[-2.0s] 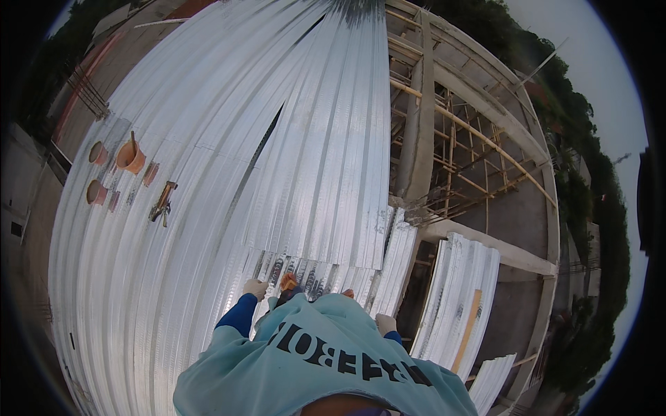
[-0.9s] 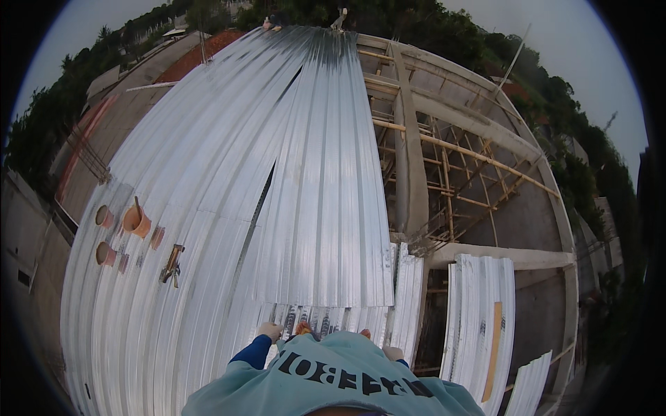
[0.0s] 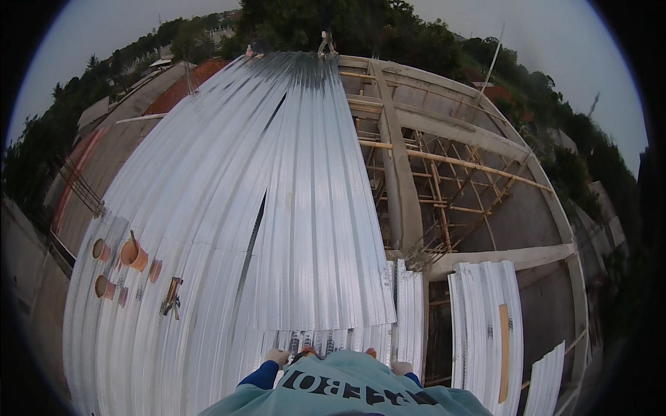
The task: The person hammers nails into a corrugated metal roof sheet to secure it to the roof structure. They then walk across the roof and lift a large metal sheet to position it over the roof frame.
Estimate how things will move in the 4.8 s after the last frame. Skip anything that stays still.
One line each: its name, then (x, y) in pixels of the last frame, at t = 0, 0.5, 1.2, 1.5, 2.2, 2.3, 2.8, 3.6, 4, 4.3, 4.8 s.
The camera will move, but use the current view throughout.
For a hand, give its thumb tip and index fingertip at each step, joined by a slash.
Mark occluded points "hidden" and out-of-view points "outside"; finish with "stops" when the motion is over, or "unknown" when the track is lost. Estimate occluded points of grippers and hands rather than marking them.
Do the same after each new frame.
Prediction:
left hand: (288, 354)/(285, 360) (285, 353)/(284, 357) (304, 356)/(299, 360) (336, 343)/(332, 345) (334, 354)/(332, 358) (340, 349)/(338, 353) (342, 325)/(339, 329) (372, 338)/(368, 341) (378, 346)/(376, 351) (375, 348)/(373, 353) (368, 347)/(365, 352)
right hand: (388, 370)/(391, 370) (390, 365)/(389, 368) (411, 385)/(408, 388) (421, 394)/(418, 397) (425, 382)/(425, 383) (429, 378)/(429, 380) (442, 362)/(442, 367) (464, 315)/(464, 318) (463, 318)/(462, 322) (452, 320)/(453, 320) (452, 311)/(453, 314)

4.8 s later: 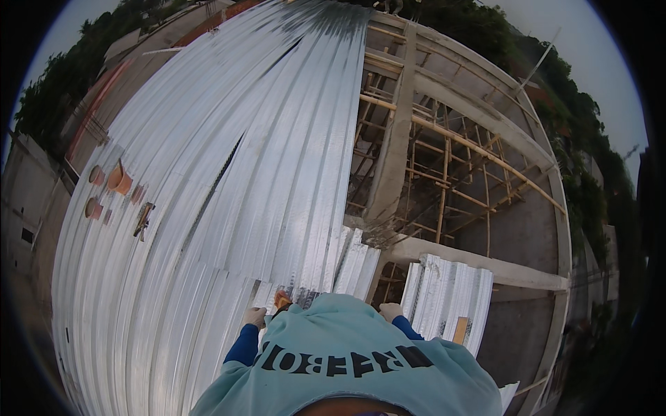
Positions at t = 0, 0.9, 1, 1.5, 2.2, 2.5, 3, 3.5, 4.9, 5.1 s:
long corrugated metal sheet: (290, 175) (290, 175) (290, 175) (290, 175) (290, 175) (290, 175) (290, 175) (290, 175) (304, 261) (303, 255)
left hand: (262, 312)/(262, 315) (247, 308)/(248, 311) (246, 307)/(247, 309) (293, 296)/(293, 301) (286, 307)/(287, 310) (263, 315)/(267, 320) (234, 316)/(237, 320) (348, 349)/(347, 351) (275, 289)/(277, 292) (278, 288)/(279, 292)
right hand: (377, 308)/(377, 311) (361, 308)/(361, 312) (363, 310)/(362, 314) (385, 302)/(386, 305) (383, 296)/(384, 300) (361, 300)/(367, 301) (351, 285)/(359, 285) (333, 301)/(336, 298) (326, 287)/(328, 288) (324, 288)/(327, 288)

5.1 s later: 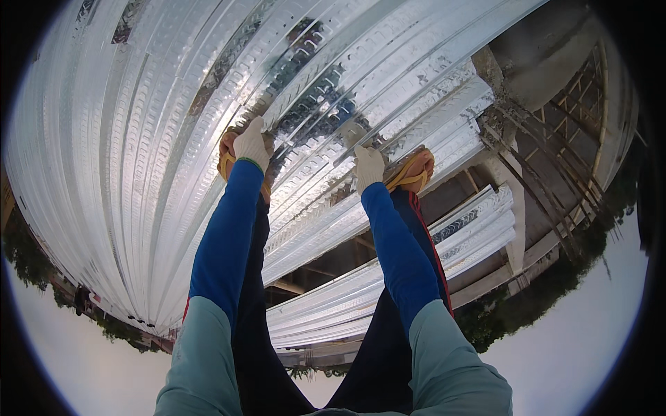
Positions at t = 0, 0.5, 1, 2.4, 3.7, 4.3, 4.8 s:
long corrugated metal sheet: (349, 62) outside outside hidden hidden hidden hidden
left hand: (255, 121)/(255, 130) (268, 130)/(277, 133) (276, 125)/(281, 131) (356, 223)/(357, 216) (334, 209)/(341, 203) (339, 203)/(346, 199) (332, 203)/(341, 197)
right hand: (353, 146)/(357, 145) (343, 146)/(345, 147) (345, 147)/(352, 147) (426, 294)/(443, 288) (426, 292)/(443, 285) stops

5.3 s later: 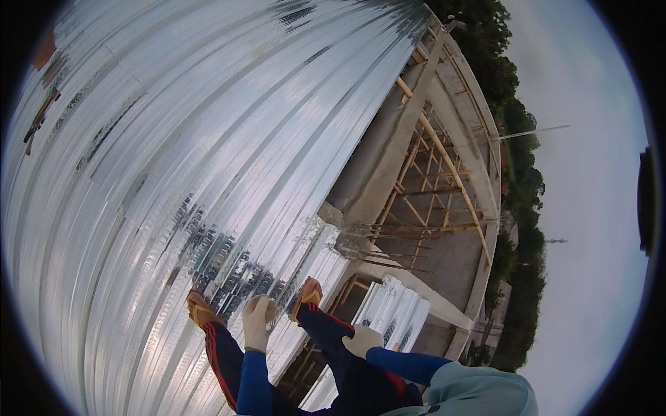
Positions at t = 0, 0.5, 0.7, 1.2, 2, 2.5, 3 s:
long corrugated metal sheet: (266, 154) (266, 154) (266, 154) (261, 179) (258, 198) (289, 189) (262, 207)
left hand: (263, 299)/(266, 298) (252, 296)/(256, 296) (242, 300)/(246, 301) (199, 285)/(201, 293) (198, 271)/(202, 278) (225, 295)/(230, 296) (242, 285)/(252, 297)
right hand: (346, 338)/(358, 333) (334, 327)/(343, 321) (296, 313)/(305, 311) (263, 287)/(272, 292) (272, 283)/(275, 284) (277, 292)/(281, 296) (288, 287)/(290, 290)

